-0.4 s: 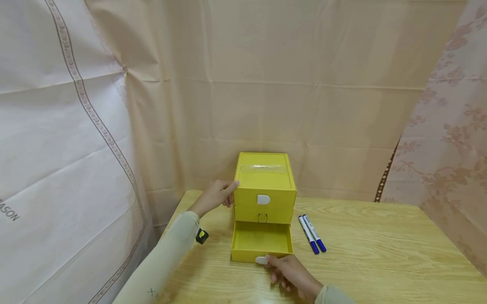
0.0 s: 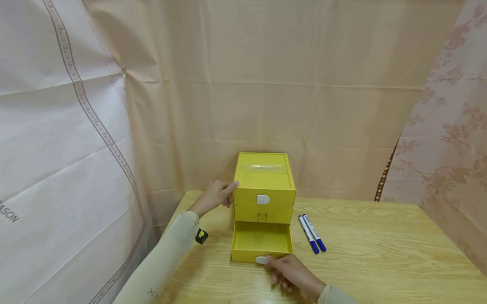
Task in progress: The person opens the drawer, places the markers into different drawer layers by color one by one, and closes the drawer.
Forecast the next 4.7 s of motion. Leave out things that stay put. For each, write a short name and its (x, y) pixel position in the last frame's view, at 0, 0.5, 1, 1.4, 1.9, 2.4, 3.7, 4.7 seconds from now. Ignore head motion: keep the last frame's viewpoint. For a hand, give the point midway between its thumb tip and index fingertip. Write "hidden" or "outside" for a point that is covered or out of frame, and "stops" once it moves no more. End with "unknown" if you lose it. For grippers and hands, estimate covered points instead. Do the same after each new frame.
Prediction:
right hand: (267, 263) (278, 272) (291, 268) (303, 254) (317, 241) (321, 242) (326, 244) (327, 241)

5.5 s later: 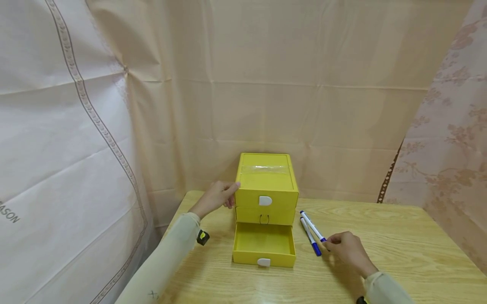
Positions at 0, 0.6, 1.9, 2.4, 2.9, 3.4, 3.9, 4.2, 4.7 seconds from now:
white marker with blue cap: (315, 230) (313, 230) (311, 242) (307, 243) (300, 242) (290, 241) (279, 239) (271, 238) (267, 238)
right hand: (325, 245) (323, 246) (326, 261) (323, 262) (315, 257) (305, 254) (294, 249) (287, 248) (283, 248)

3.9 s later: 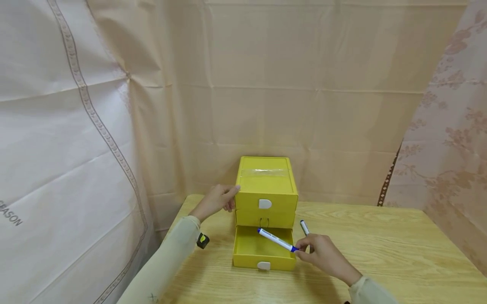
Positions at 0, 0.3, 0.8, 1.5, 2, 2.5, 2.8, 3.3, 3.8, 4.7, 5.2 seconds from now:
white marker with blue cap: (279, 241) (271, 240) (267, 241) (266, 252) hidden hidden hidden hidden hidden hidden hidden
right hand: (294, 252) (287, 251) (283, 251) (281, 254) (285, 249) (297, 247) (303, 246) (315, 246) (318, 253) stops

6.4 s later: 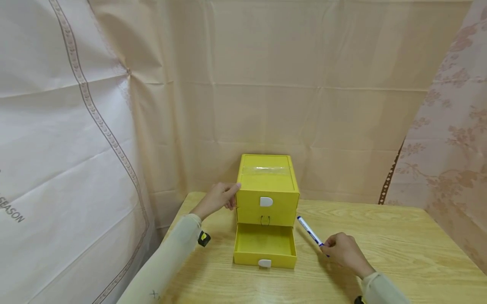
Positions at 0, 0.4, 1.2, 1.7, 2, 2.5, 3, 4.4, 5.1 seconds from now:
white marker with blue cap: (313, 236) (316, 238) (313, 243) (311, 244) (308, 243) (297, 241) (288, 238) (272, 238) (271, 241)
right hand: (324, 251) (326, 254) (327, 260) (325, 263) (321, 262) (312, 257) (303, 253) (288, 249) (286, 251)

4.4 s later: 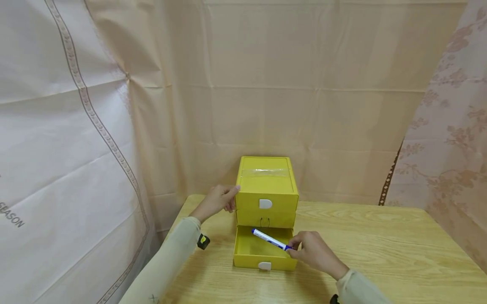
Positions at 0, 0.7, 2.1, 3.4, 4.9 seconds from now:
right hand: (288, 251) (285, 253) (283, 255) (277, 272) (269, 267)

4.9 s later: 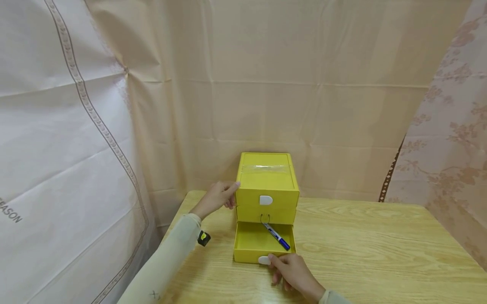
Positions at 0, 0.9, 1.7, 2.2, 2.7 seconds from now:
yellow drawer with white tab handle: (265, 246) (265, 242) (265, 235) (265, 231) (265, 229)
right hand: (269, 263) (269, 254) (268, 242) (268, 236) (269, 234)

